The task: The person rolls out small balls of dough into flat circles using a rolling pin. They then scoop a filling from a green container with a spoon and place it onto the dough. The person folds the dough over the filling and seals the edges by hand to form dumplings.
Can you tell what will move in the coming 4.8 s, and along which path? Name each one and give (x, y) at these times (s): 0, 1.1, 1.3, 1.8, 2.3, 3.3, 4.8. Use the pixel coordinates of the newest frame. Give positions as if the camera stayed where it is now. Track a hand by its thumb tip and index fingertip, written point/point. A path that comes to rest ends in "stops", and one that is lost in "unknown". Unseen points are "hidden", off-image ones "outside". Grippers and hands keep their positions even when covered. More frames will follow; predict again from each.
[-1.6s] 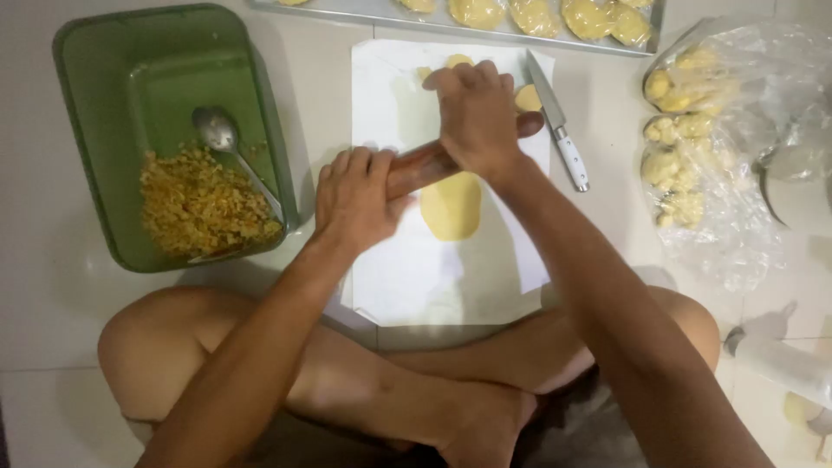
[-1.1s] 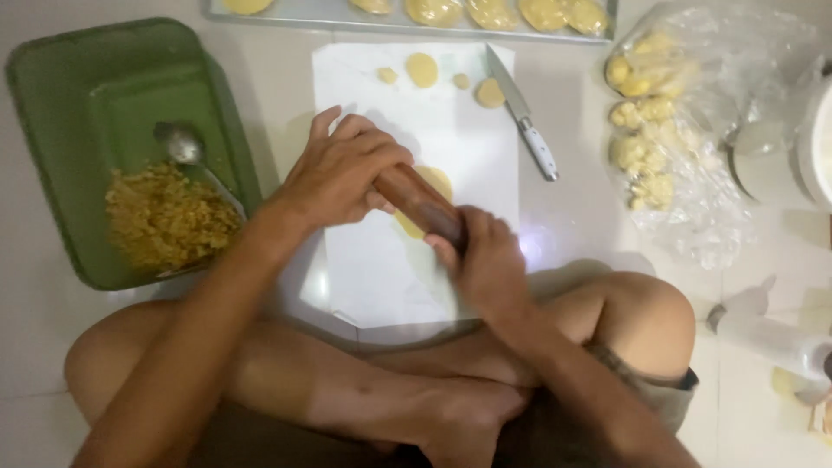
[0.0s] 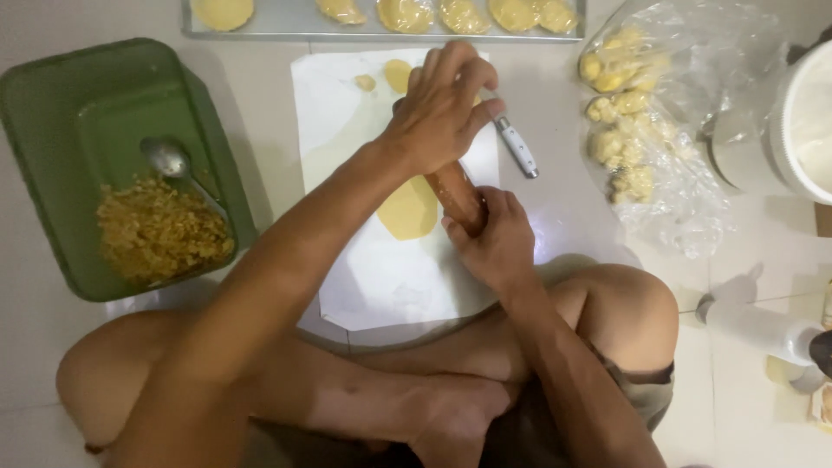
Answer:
wooden rolling pin: (450, 185) (366, 242) (394, 229) (392, 203) (377, 212) (422, 177) (412, 295)
green plastic container of filling: (117, 169) (117, 169) (117, 169) (117, 169) (117, 169) (117, 169) (194, 169)
left hand: (501, 105)/(486, 89) (330, 203)/(342, 152) (395, 151)/(406, 117) (395, 144)/(406, 104) (276, 220)/(256, 164) (400, 146)/(385, 106) (331, 257)/(315, 184)
right hand: (450, 222)/(476, 197) (376, 290)/(388, 239) (383, 266)/(416, 222) (367, 263)/(396, 206) (386, 268)/(394, 204) (428, 121)/(442, 81) (431, 177)/(429, 172)

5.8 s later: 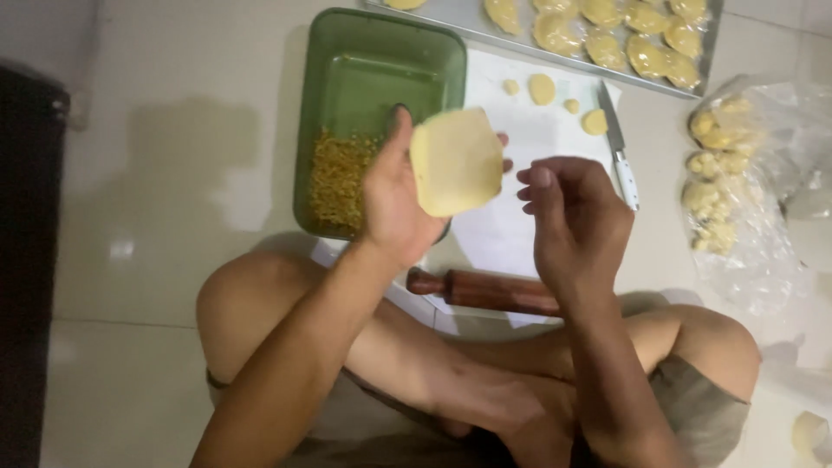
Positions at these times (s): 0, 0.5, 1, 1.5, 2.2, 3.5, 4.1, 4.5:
flat round dough wrapper: (456, 161) (350, 90) (341, 78) (319, 71) (294, 62) (343, 69) (356, 72) (352, 72)
metal spoon: (433, 161) (417, 165) (429, 155) (428, 155) (393, 135) (445, 134) (445, 111) hidden
left hand: (399, 112)/(475, 108) (262, 44)/(366, 31) (255, 33)/(358, 26) (228, 28)/(320, 13) (196, 20)/outside (276, 29)/(343, 20) (292, 30)/(364, 24) (287, 28)/(358, 21)
right hand: (543, 169)/(534, 172) (448, 217)/(449, 213) (467, 201)/(467, 208) (446, 175)/(463, 170) (423, 177)/(432, 173) (495, 167)/(483, 189) (483, 159)/(476, 161) (481, 196)/(462, 217)

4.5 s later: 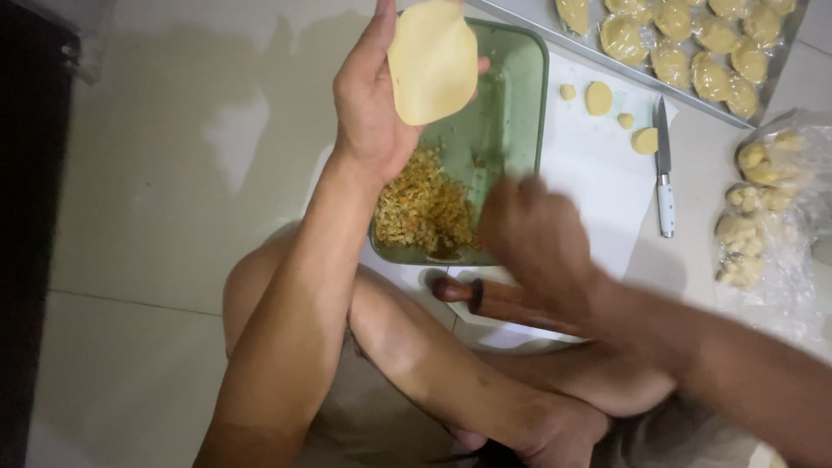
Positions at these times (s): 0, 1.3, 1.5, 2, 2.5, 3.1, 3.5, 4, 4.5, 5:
flat round dough wrapper: (432, 61) (436, 60) (431, 54) (428, 57) (432, 57) (436, 57) (431, 57) (470, 101) stops
metal spoon: hidden (521, 100) (480, 164) (489, 161) (479, 167) (476, 165) (491, 172) (560, 114) (542, 105) (570, 101)
left hand: (382, 5)/(453, 5) (390, 3)/(457, 2) outside (382, 1)/(450, 4) outside outside/(456, 3) outside/(456, 1) (443, 48)/(484, 61) (456, 73)/(494, 62) (461, 80)/(489, 79)
right hand: (536, 209)/(513, 230) (540, 169)/(532, 126) (496, 211)/(479, 188) (558, 181)/(534, 175) (535, 182)/(512, 179) (509, 165)/(504, 171) (513, 171)/(519, 171) (595, 116)/(606, 122) (591, 122)/(589, 149) (618, 118)/(627, 139)

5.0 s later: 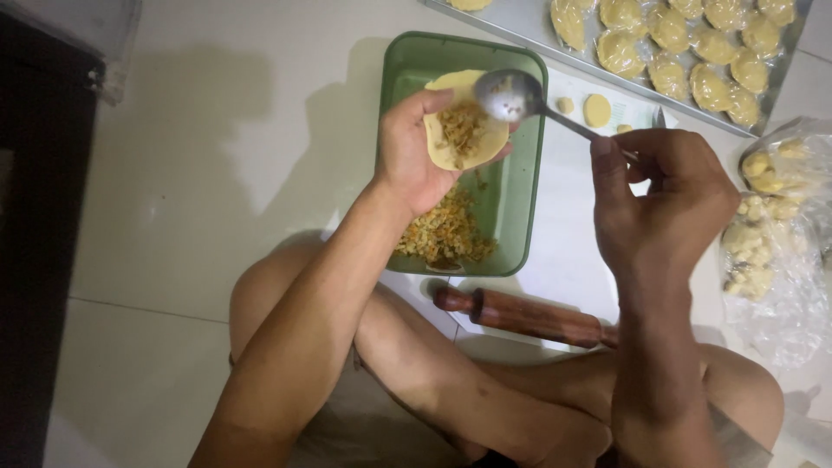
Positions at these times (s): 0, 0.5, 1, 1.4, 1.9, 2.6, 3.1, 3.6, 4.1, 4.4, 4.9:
flat round dough wrapper: (465, 121) (469, 127) (472, 129) (469, 131) (423, 95) (432, 101) (462, 123) stops
metal spoon: (556, 117) (533, 134) (537, 149) (533, 153) (528, 149) (518, 189) (534, 123) (564, 109) (525, 162) (528, 148) (522, 156)
left hand: (452, 98)/(481, 96) (448, 79)/(493, 93) (454, 82)/(493, 97) (450, 79)/(504, 100) (395, 52)/(435, 56) (410, 56)/(444, 66) (444, 92)/(485, 92) (461, 124)/(491, 102) (443, 83)/(487, 85) (442, 77)/(488, 86) (433, 73)/(481, 81)
right hand: (602, 133)/(613, 152) (591, 143)/(590, 169) (593, 158)/(593, 178) (575, 165)/(575, 177) (576, 180)/(563, 193) (549, 188)/(555, 188) (572, 138)/(583, 167) (607, 139)/(624, 164) (572, 174)/(578, 198) (569, 161)/(581, 187) (567, 172)/(577, 194)

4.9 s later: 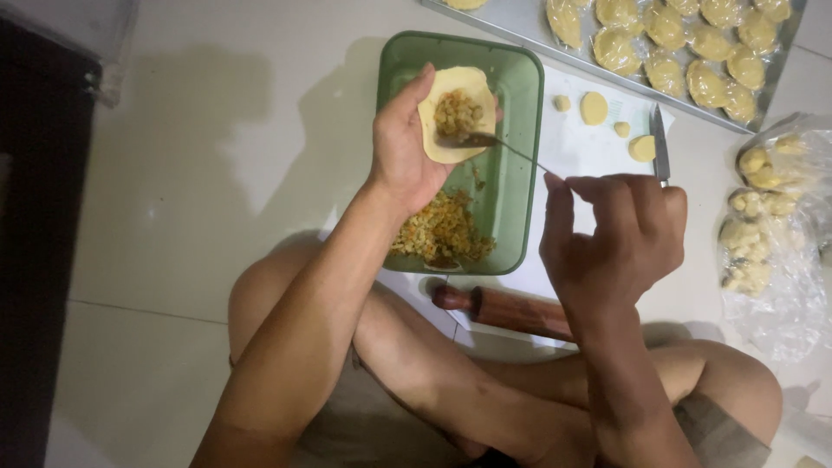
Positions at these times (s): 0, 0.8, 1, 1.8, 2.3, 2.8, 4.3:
metal spoon: (517, 153) (555, 138) (553, 153) (538, 166) (520, 171) (540, 164) (553, 145)
left hand: (428, 71)/(476, 78) (442, 80)/(484, 94) (443, 82)/(486, 93) (451, 87)/(493, 96) (468, 132)/(487, 94) (451, 118)/(486, 92) (424, 70)/(466, 79)
right hand: (562, 168)/(573, 191) (599, 164)/(610, 170) (594, 175)/(601, 171) (584, 185)/(585, 206) (572, 189)/(568, 204) (583, 190)/(585, 188) (591, 163)/(594, 164)

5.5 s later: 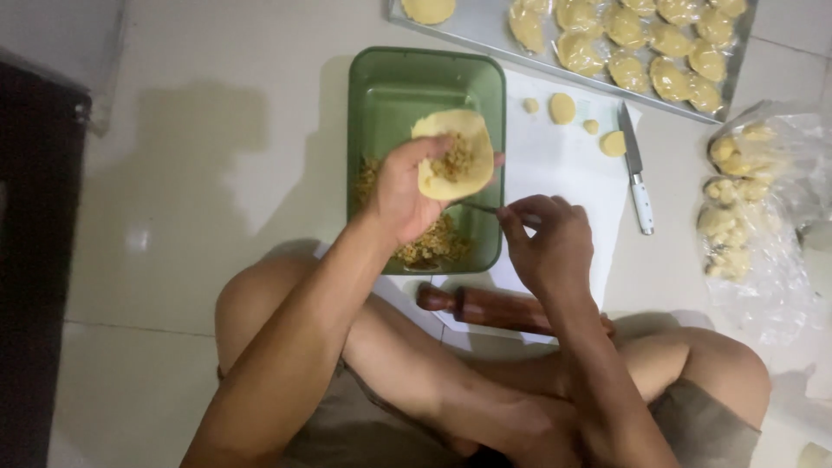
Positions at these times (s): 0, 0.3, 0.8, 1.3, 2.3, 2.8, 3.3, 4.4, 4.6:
flat round dough wrapper: (454, 155) (509, 204) (607, 226) (594, 220) (603, 222) (605, 219) (608, 219) (615, 217) (615, 220)
metal spoon: (486, 209) (431, 194) stops
left hand: (447, 139)/(474, 123) (500, 187)/(526, 173) (588, 199)/(620, 195) (585, 208)/(612, 197) (593, 255)/(612, 208) (618, 243)/(619, 210) (619, 237)/(621, 200) (617, 236)/(626, 198) (620, 240)/(630, 200)
right hand: (504, 213)/(510, 215) (579, 210)/(584, 201) (593, 271)/(603, 266) (604, 252)/(605, 251) (629, 236)/(635, 236) (639, 235)/(656, 227) (662, 247)/(684, 221) (653, 247)/(658, 235) (660, 245)/(664, 230)

